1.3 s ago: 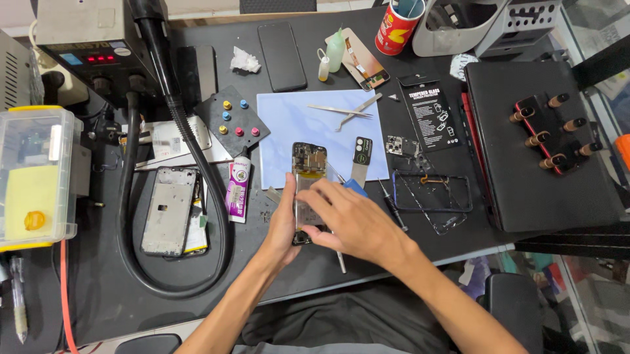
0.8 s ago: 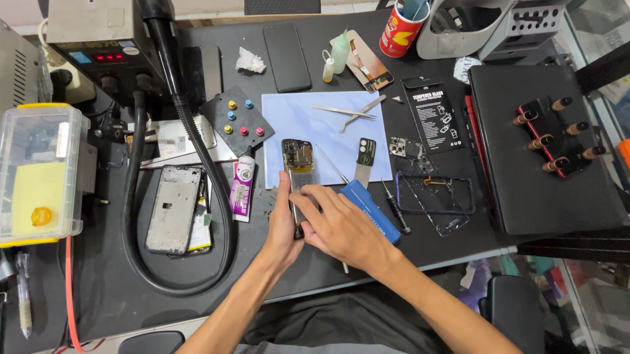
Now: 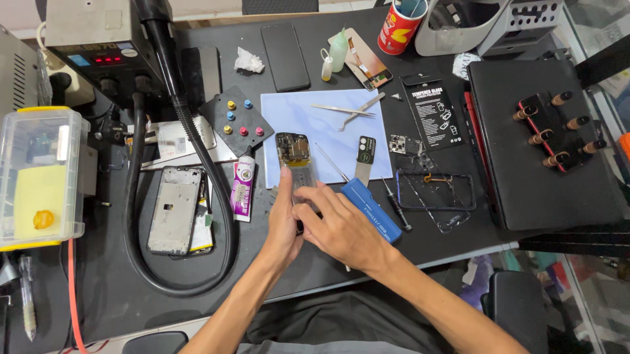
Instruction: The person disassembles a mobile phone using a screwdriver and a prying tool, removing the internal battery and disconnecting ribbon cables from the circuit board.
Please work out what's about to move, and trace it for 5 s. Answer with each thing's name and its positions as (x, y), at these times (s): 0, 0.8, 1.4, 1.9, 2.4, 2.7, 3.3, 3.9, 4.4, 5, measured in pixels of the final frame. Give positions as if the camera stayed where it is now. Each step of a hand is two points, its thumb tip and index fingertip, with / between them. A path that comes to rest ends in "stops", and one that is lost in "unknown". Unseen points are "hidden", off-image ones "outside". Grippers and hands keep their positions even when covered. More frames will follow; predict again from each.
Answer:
opened phone chassis: (296, 182) (309, 191) (332, 208) (332, 205) (327, 206) (328, 206) (333, 211) stops
silver phone battery with yellow edge: (302, 185) (328, 199) (401, 153) (422, 165) (419, 171) (431, 176) stops
left hand: (282, 174)/(315, 180) (301, 181)/(324, 178) (318, 191)/(357, 210) (331, 197)/(361, 210) (333, 205)/(348, 197) (333, 205)/(345, 195) (341, 212)/(347, 201) (340, 211)/(346, 200) (348, 219)/(352, 207) (343, 213)/(347, 208)
right hand: (306, 229)/(301, 213) (331, 209)/(319, 174) (407, 156)/(384, 144) (411, 181)/(420, 140) (410, 178)/(417, 145) (350, 190)/(350, 171) (344, 193)/(350, 184) (339, 195)/(340, 183) (348, 199)/(349, 188) (342, 196)/(342, 186)

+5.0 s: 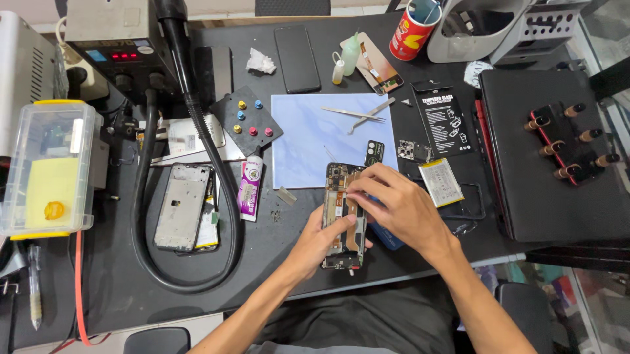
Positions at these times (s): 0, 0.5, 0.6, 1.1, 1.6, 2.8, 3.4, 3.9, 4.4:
left hand: (352, 216)/(356, 210) (356, 223)/(360, 209) (357, 225)/(361, 210) (356, 221)/(360, 211) (354, 220)/(358, 206) (357, 222)/(361, 210) (355, 221)/(358, 208) (355, 222)/(357, 210) (358, 229)/(363, 213)

